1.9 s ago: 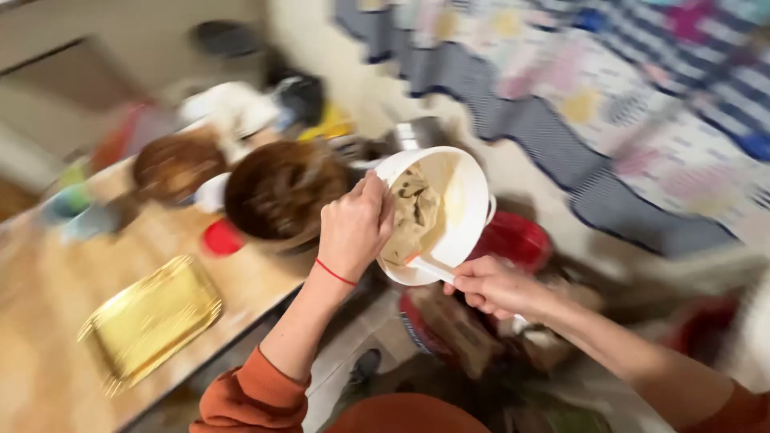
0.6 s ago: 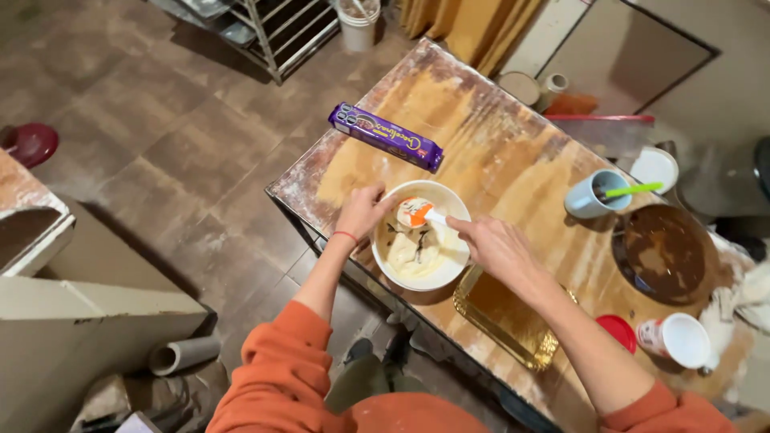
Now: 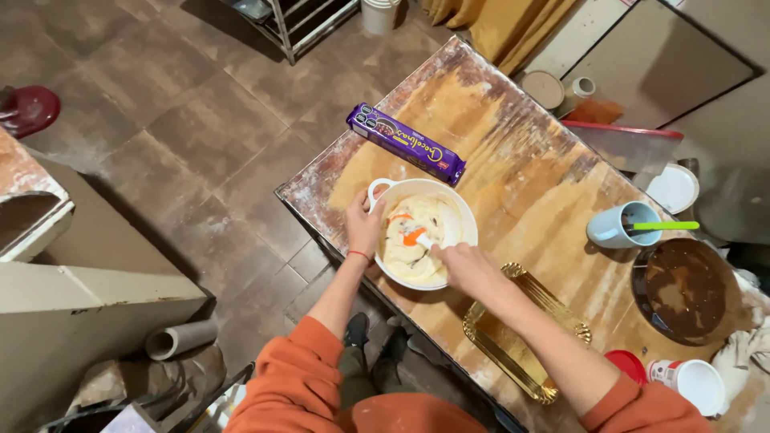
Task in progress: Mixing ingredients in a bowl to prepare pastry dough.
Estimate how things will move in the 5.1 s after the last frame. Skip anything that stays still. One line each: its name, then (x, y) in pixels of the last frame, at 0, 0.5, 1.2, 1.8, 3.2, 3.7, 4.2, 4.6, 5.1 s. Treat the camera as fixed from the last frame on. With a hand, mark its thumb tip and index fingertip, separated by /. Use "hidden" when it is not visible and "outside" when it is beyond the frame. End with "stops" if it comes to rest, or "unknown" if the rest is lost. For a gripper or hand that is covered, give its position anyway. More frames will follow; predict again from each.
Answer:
white two-handled mixing bowl: (423, 235) (389, 240) (314, 241) (245, 258) (107, 321) stops
orange spatula with white handle: (426, 242) (395, 223) (318, 222) (252, 279) (147, 284) (126, 287) (143, 311) (121, 260) (145, 297)
left hand: (383, 200)/(379, 189) (346, 214)/(336, 200) (261, 244)/(248, 238) (182, 262)/(172, 256) (50, 369)/(20, 353) (58, 365)/(26, 349) (59, 365)/(24, 349) (52, 368)/(19, 352) (33, 359)/(24, 351)
right hand: (455, 265)/(432, 247) (422, 238)/(404, 229) (351, 225)/(329, 217) (276, 267)/(263, 265) (177, 271)/(158, 264) (141, 273)/(161, 260) (160, 288)/(146, 290) (132, 248)/(136, 243) (163, 285)/(162, 299)

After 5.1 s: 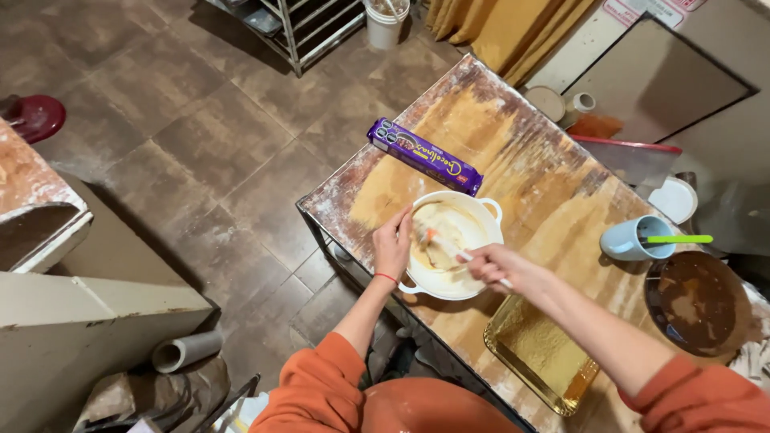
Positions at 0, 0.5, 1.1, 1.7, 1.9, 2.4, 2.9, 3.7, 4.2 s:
orange spatula with white handle: (455, 249) (457, 240) (450, 264) (469, 251) (462, 206) (457, 268) (480, 240) (469, 261) (471, 252)
right hand: (469, 257)/(458, 263) (497, 270)/(466, 241) (480, 289)/(463, 278) (500, 259)/(477, 248) (487, 217)/(483, 212) (472, 269)/(469, 275) (527, 272)/(497, 245) (497, 282)/(479, 271) (498, 262)/(476, 249)

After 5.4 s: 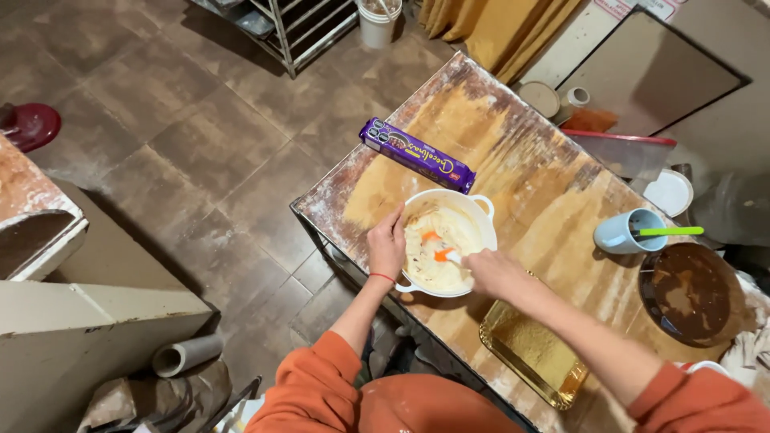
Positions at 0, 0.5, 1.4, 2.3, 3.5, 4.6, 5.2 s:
orange spatula with white handle: (455, 257) (459, 255) (469, 244) (449, 233) (451, 219) (476, 250) (466, 210)
right hand: (481, 274)/(468, 263) (491, 264)/(472, 258) (494, 254)/(482, 237) (437, 213)/(435, 237) (444, 195)/(439, 221) (465, 236)/(462, 246) (441, 214)/(461, 218)

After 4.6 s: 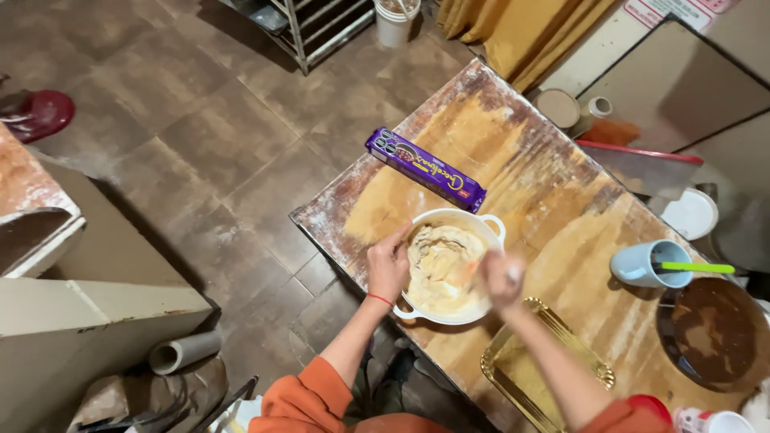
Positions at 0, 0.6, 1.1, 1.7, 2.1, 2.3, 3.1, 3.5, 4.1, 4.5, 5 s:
orange spatula with white handle: (487, 272) (479, 232) (463, 259) (487, 298) (505, 244) (465, 242) (473, 234) (475, 247) (511, 231) (430, 259) (478, 239)
left hand: (402, 245)/(408, 222) (403, 243)/(410, 221) (406, 241)/(411, 220) (408, 244)/(408, 223) (400, 239)/(399, 223) (405, 243)/(405, 224) (409, 243)/(412, 226) (409, 247)/(413, 226) (409, 245)/(412, 225) (412, 229)/(418, 219) (410, 239)/(412, 220)
right hand: (476, 257)/(472, 266) (451, 235)/(473, 239) (453, 251)/(459, 271) (523, 273)/(503, 291) (570, 218)/(548, 238) (490, 217)/(475, 245) (459, 223)/(475, 212) (480, 221)/(475, 248) (537, 197)/(522, 219) (423, 247)/(430, 265) (470, 220)/(478, 244)

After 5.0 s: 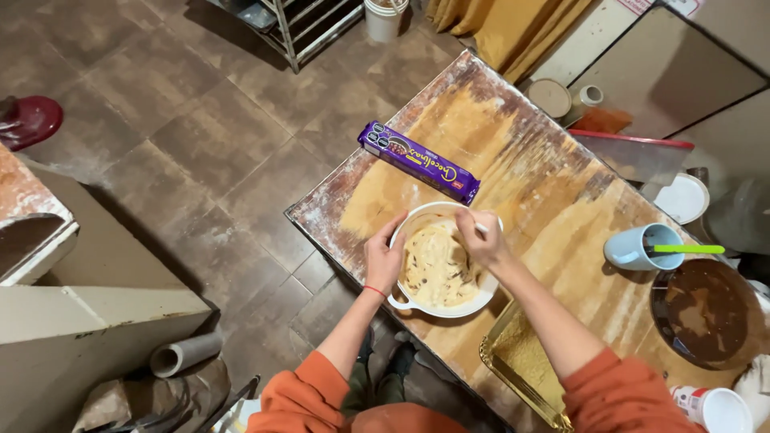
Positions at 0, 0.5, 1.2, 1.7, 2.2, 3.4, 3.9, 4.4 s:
orange spatula with white handle: (469, 231) (480, 255) (475, 231) (461, 224) (455, 228) (467, 276) (482, 260) (481, 255)
right hand: (461, 212)/(470, 236) (530, 241)/(511, 249) (478, 204)/(468, 231) (471, 199)/(459, 222) (472, 201)/(455, 232) (468, 265)/(465, 280) (495, 237)/(486, 263) (481, 239)/(482, 254)

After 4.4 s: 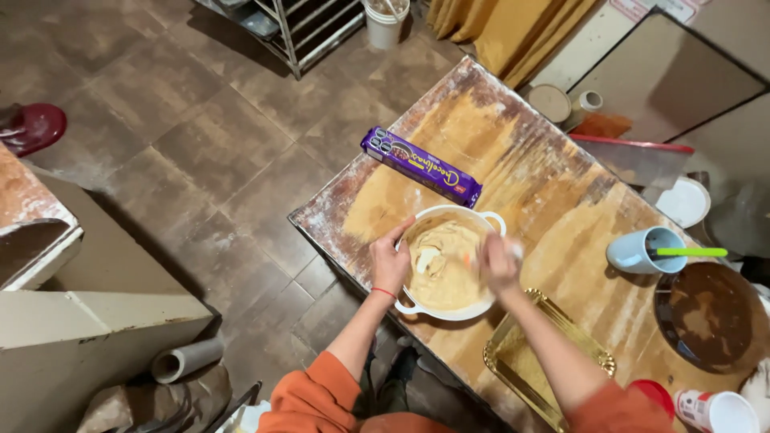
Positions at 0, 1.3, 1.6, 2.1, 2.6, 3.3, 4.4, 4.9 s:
orange spatula with white handle: (485, 256) (451, 290) (440, 240) (487, 306) (505, 249) (492, 264) (482, 240) (445, 265)
left hand: (402, 240)/(411, 217) (402, 243)/(409, 216) (405, 238)/(416, 214) (405, 242)/(412, 218) (416, 270)/(390, 238) (396, 243)/(392, 223) stops
right hand: (484, 240)/(485, 255) (449, 270)/(446, 294) (426, 243)/(437, 250) (522, 286)/(502, 309) (572, 234)/(548, 249) (513, 277)/(497, 259) (504, 244)/(504, 238) (467, 274)/(454, 276)

